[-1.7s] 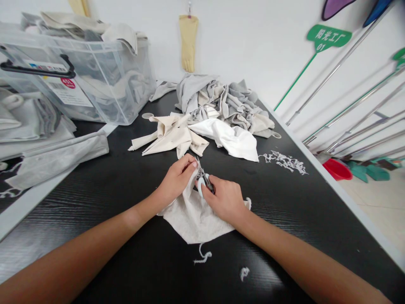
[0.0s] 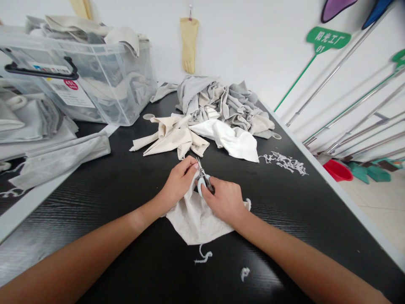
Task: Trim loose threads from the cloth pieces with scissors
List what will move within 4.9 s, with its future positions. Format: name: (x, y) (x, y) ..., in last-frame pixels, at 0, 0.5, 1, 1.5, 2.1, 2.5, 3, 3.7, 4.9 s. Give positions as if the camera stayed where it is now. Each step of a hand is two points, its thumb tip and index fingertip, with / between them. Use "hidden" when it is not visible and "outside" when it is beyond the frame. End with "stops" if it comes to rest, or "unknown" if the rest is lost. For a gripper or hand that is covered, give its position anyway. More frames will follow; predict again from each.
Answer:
small scissors with pale grey handles: (202, 177) (203, 176) (204, 178) (204, 177) (204, 177) (205, 177) (209, 172) (209, 172) (241, 187)
off-white cloth piece: (199, 219) (198, 219) (197, 217) (197, 213) (197, 213) (198, 214) (197, 214) (195, 206) (188, 203)
left hand: (198, 165)/(198, 172) (200, 165)/(200, 172) (197, 164)/(198, 171) (197, 164)/(197, 171) (197, 164)/(197, 171) (199, 166)/(198, 172) (198, 165)/(199, 172) (187, 160)/(187, 159) (140, 197)/(144, 198)
right hand: (203, 184)/(211, 192) (204, 181)/(212, 193) (202, 182)/(215, 193) (203, 184)/(216, 193) (204, 184)/(216, 193) (204, 183)/(215, 192) (206, 176)/(220, 189) (208, 177)/(213, 185) (232, 194)/(228, 194)

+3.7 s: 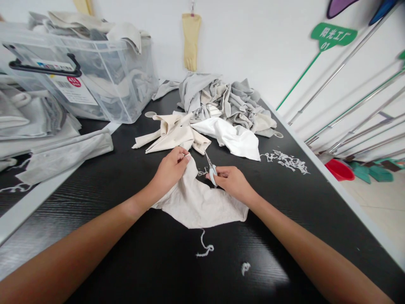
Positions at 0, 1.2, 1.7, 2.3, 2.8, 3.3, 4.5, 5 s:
small scissors with pale grey handles: (211, 169) (243, 184) (263, 195) (261, 195) (247, 192) (250, 180) (252, 179) (234, 152)
off-white cloth piece: (197, 203) (191, 199) (206, 197) (206, 192) (190, 182) (178, 186) (179, 186) (196, 180)
left hand: (189, 157)/(189, 157) (143, 193)/(147, 193) (176, 205)/(183, 207) (175, 193)/(185, 192) (205, 209)/(209, 211) (229, 197)/(229, 195) (221, 206)/(232, 207) (220, 152)/(221, 155)
right hand: (210, 174)/(215, 183) (234, 191)/(230, 191) (252, 201)/(251, 193) (254, 202)/(260, 196) (255, 204)/(248, 192) (237, 195)/(249, 181) (240, 192)/(250, 180) (232, 161)/(235, 151)

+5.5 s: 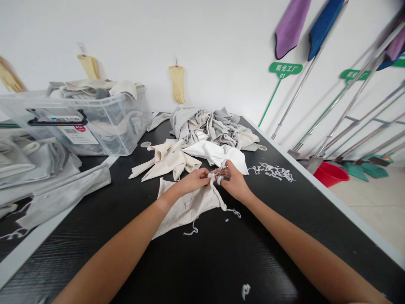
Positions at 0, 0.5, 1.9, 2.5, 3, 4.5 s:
left hand: (212, 181)/(210, 180) (208, 178)/(212, 173) (211, 174)/(209, 174) (212, 175)/(211, 180) (208, 171)/(208, 175) (208, 167)/(208, 170)
right hand: (216, 180)/(222, 171) (214, 176)/(223, 172) (214, 177)/(221, 172) (215, 178)/(222, 172) (215, 180)/(222, 172) (214, 175)/(216, 183)

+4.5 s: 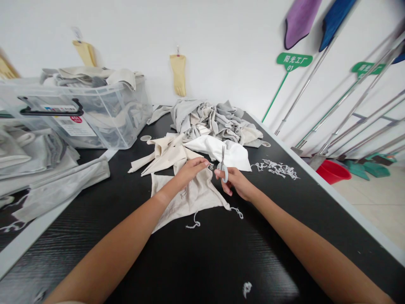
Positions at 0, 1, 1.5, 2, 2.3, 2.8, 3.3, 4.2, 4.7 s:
small scissors with pale grey handles: (223, 167) (217, 175) (215, 176) stops
right hand: (217, 171)/(218, 179) (212, 173)/(217, 191) (210, 175)/(217, 191) (209, 178)/(217, 192) (208, 178)/(218, 193) stops

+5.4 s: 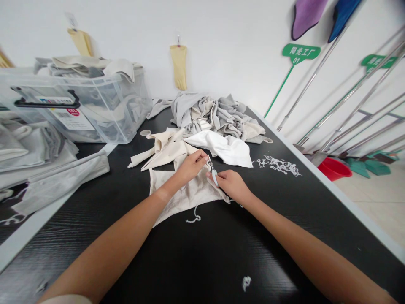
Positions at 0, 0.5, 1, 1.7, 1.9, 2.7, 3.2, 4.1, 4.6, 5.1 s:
small scissors with pale grey handles: (213, 174) (214, 174) (218, 170) (222, 166) (222, 166) (224, 164) (238, 171) (244, 180) (251, 176) (249, 177)
off-white cloth piece: (190, 193) (191, 194) (191, 193) (191, 193) (191, 192) (191, 192) (177, 186) (174, 185) (194, 210) (187, 205)
left hand: (208, 158)/(207, 161) (210, 158)/(208, 162) (209, 157)/(207, 161) (210, 159)/(209, 160) (210, 158)/(209, 161) (198, 157)/(199, 154) (218, 195)/(224, 195) (222, 198)/(224, 196) (218, 156)/(218, 155) (221, 158)/(216, 167)
right hand: (210, 175)/(221, 188) (210, 175)/(218, 190) (213, 170)/(217, 185) (214, 169)/(214, 171) (214, 170)/(214, 172) (217, 168)/(217, 172) (230, 173)/(230, 179) (234, 182)/(236, 190) (243, 176)/(242, 186) (240, 177)/(240, 188)

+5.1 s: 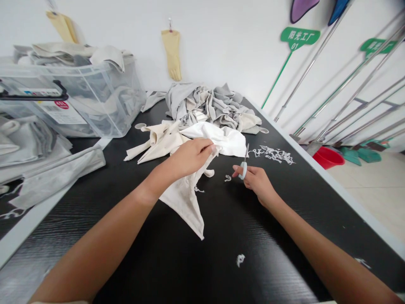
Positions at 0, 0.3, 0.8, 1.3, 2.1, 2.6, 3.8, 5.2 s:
small scissors with pale grey handles: (244, 165) (242, 167) (243, 167) (245, 167) (243, 167) (245, 166) (233, 177) (230, 179)
off-white cloth piece: (184, 193) (179, 191) (182, 204) (178, 192) stops
left hand: (215, 147)/(211, 156) (214, 143)/(210, 149) (228, 168)/(229, 173) (228, 172)/(231, 174) (228, 173)/(229, 176) (228, 172)/(229, 175) (218, 157)/(218, 165) (224, 163)/(222, 171)
right hand: (235, 166)/(235, 177) (232, 168)/(233, 179) (230, 171)/(232, 177) (232, 171)/(232, 172) (231, 171)/(231, 170) (235, 168)/(234, 170) (228, 178)/(234, 195) (223, 180)/(232, 196)

